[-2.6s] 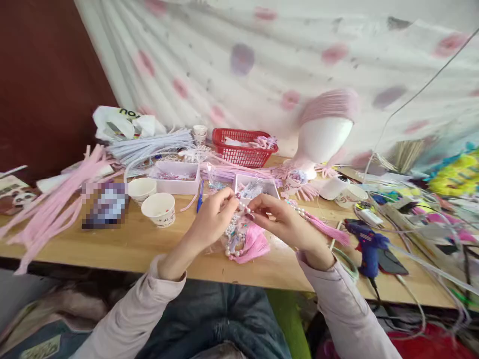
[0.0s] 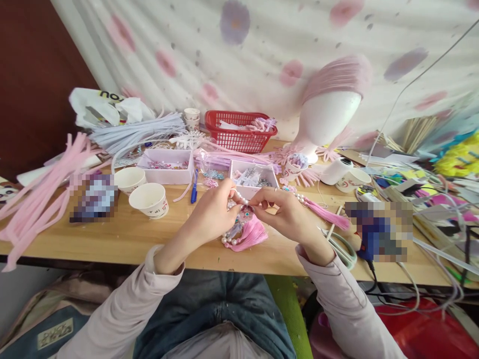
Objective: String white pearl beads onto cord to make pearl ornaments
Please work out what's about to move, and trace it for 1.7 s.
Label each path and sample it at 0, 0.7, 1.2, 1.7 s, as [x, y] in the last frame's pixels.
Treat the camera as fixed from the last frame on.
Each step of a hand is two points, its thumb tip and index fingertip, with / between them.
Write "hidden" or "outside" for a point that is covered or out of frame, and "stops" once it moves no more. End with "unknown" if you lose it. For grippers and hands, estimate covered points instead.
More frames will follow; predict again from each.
blue hot glue gun: [372, 232] [372, 232] [356, 239] [339, 246]
left hand: [236, 204]/[234, 201] [231, 211]/[213, 206] [239, 211]/[218, 207] [243, 212]/[225, 209]
right hand: [254, 208]/[250, 211] [321, 240]/[322, 245] unknown

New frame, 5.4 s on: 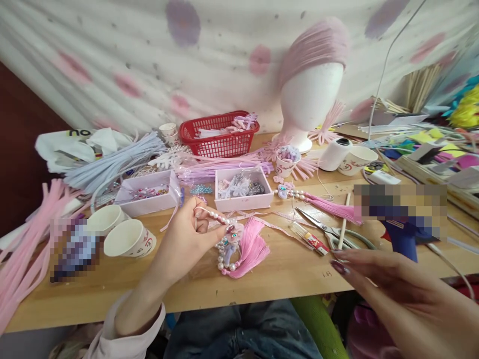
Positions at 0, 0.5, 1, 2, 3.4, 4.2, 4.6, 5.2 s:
pearl ornament with pink flower and tassel: [239, 245] [234, 249] [229, 247] [229, 247] [232, 249] [237, 250] [236, 245] [235, 243]
left hand: [225, 226]/[207, 220] [222, 234]/[200, 229] [216, 233]/[192, 227] [223, 233]/[196, 226] [223, 244]/[197, 233] [228, 260]/[224, 261] [229, 249]/[230, 247] [226, 244]/[230, 242]
right hand: [326, 258]/[327, 253] [269, 226]/[270, 219] [264, 219]/[253, 219] [238, 232]/[237, 241] [244, 247]/[241, 253] [255, 246]/[250, 247] [245, 245]/[241, 245] [243, 244]/[239, 241]

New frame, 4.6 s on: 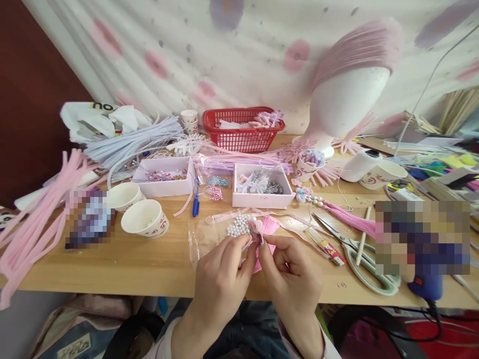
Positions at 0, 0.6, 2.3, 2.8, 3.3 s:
pearl ornament with pink flower and tassel: [257, 241] [255, 239] [246, 247] stops
blue hot glue gun: [427, 259] [427, 259] hidden hidden [318, 280]
left hand: [250, 245]/[250, 243] [246, 239]/[249, 238] [228, 241]/[229, 252] [230, 242]/[231, 252] [231, 248]/[230, 253]

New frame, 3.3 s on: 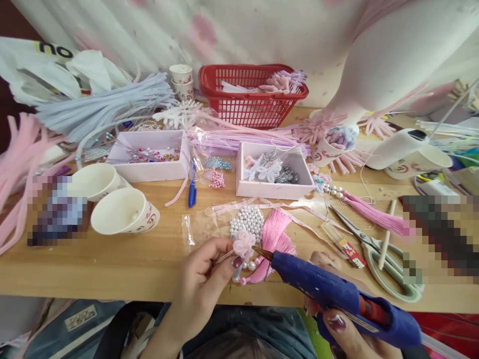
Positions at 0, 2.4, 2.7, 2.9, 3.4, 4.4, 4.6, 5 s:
pearl ornament with pink flower and tassel: [257, 251] [252, 262] [242, 255] [160, 238] [217, 195] [254, 207] [266, 213] [251, 206]
blue hot glue gun: [346, 298] [448, 235] stops
left hand: [237, 253]/[235, 256] [241, 258]/[244, 259] [230, 256]/[237, 260] [112, 171]/[148, 182] [13, 105]/[39, 131] [27, 123]/[69, 149] [46, 129]/[71, 144] [34, 121]/[70, 144]

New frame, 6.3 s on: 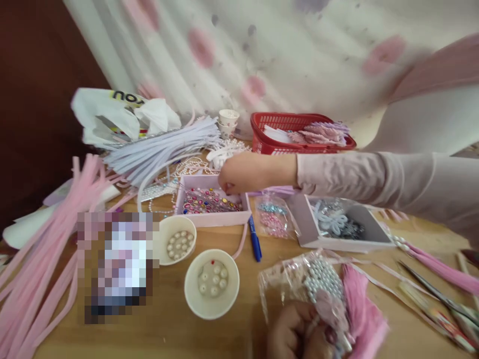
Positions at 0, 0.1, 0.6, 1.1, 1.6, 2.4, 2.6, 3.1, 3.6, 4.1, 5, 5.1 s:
pearl ornament with pink flower and tassel: [350, 317] [348, 320] [372, 341] outside [403, 347] [402, 348] [408, 351] [411, 352] [409, 348] [415, 350] stops
small turquoise rhinestone: hidden hidden [404, 233] outside outside [405, 345] [413, 349] [415, 350] [413, 349] [419, 354] [416, 352] [414, 350]
left hand: [290, 286]/[283, 264] [322, 316]/[318, 307] [347, 340]/[324, 328] outside outside/[385, 355] [405, 357]/[387, 357] outside [408, 358]/[395, 357] outside/[397, 358] outside stops
right hand: [233, 187]/[232, 191] [239, 184]/[235, 188] [432, 240]/[401, 241] outside outside outside outside outside outside outside outside outside

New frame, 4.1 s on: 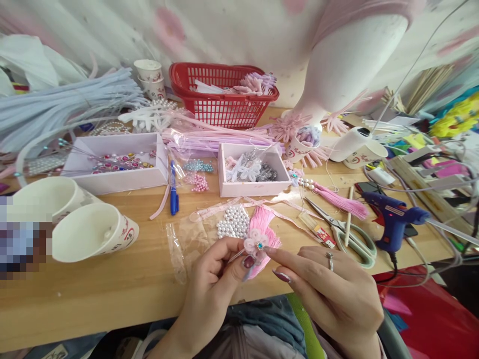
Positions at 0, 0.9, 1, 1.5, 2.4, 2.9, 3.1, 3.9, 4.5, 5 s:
pearl ornament with pink flower and tassel: [259, 244] [260, 243] [261, 243] [261, 244] [260, 244] [260, 244] [256, 248] [256, 249] [265, 252] [276, 264]
small turquoise rhinestone: [260, 246] [261, 246] [261, 245] [261, 246] [260, 249] [259, 248] [250, 250] [250, 254] [269, 236] hidden
left hand: [254, 251]/[256, 258] [256, 251]/[257, 258] [257, 252]/[258, 258] [256, 253]/[256, 260] [252, 256]/[253, 260] [250, 255]/[251, 259] [243, 258]/[246, 262] [247, 259]/[245, 261] [264, 247]/[256, 248] [297, 214]/[282, 228]
right hand: [283, 265]/[264, 252] [280, 264]/[262, 249] [280, 265]/[263, 250] [280, 265]/[265, 250] [278, 270]/[264, 254] [281, 268]/[262, 253] [299, 256]/[288, 246] [294, 308]/[276, 257] [260, 259]/[262, 226] [273, 242]/[280, 212]

